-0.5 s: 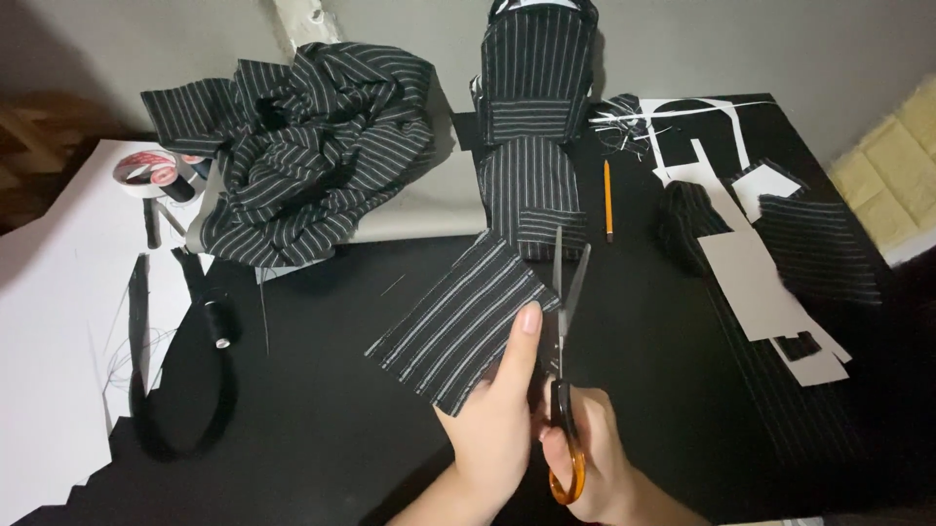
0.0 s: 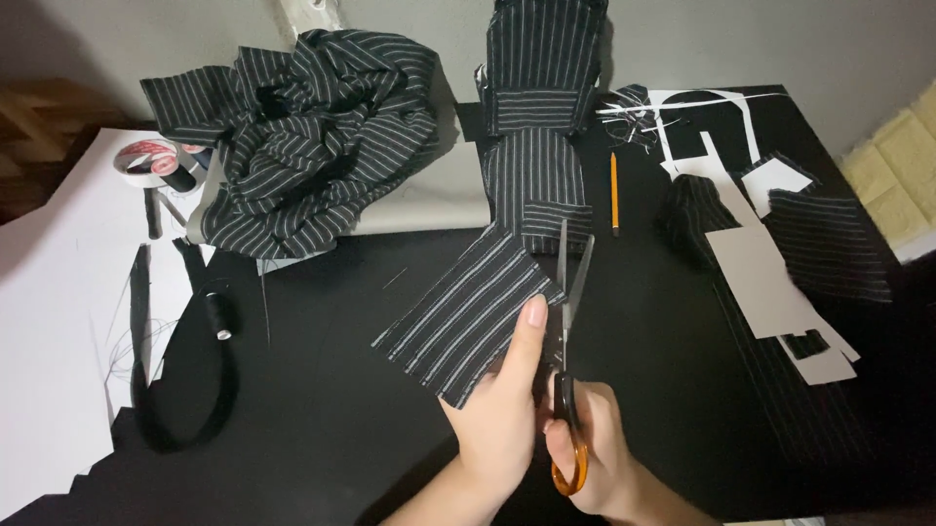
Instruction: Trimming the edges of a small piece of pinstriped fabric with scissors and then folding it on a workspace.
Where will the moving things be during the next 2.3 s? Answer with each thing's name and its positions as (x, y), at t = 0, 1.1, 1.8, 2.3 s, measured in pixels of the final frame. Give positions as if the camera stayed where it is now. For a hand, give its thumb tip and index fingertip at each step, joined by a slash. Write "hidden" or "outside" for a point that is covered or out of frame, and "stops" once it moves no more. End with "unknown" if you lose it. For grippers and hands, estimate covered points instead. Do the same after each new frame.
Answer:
small pinstriped fabric square: (467, 314) (407, 306) (329, 328) (329, 328)
scissors with orange and black handles: (565, 358) (595, 356) (658, 335) (659, 330)
left hand: (533, 302)/(515, 287) (460, 311)/(491, 339) (350, 352)/(274, 307) (522, 408)/(481, 350)
right hand: (549, 420)/(550, 431) (651, 352)/(657, 422) (666, 366)/(700, 341) (582, 399)/(582, 355)

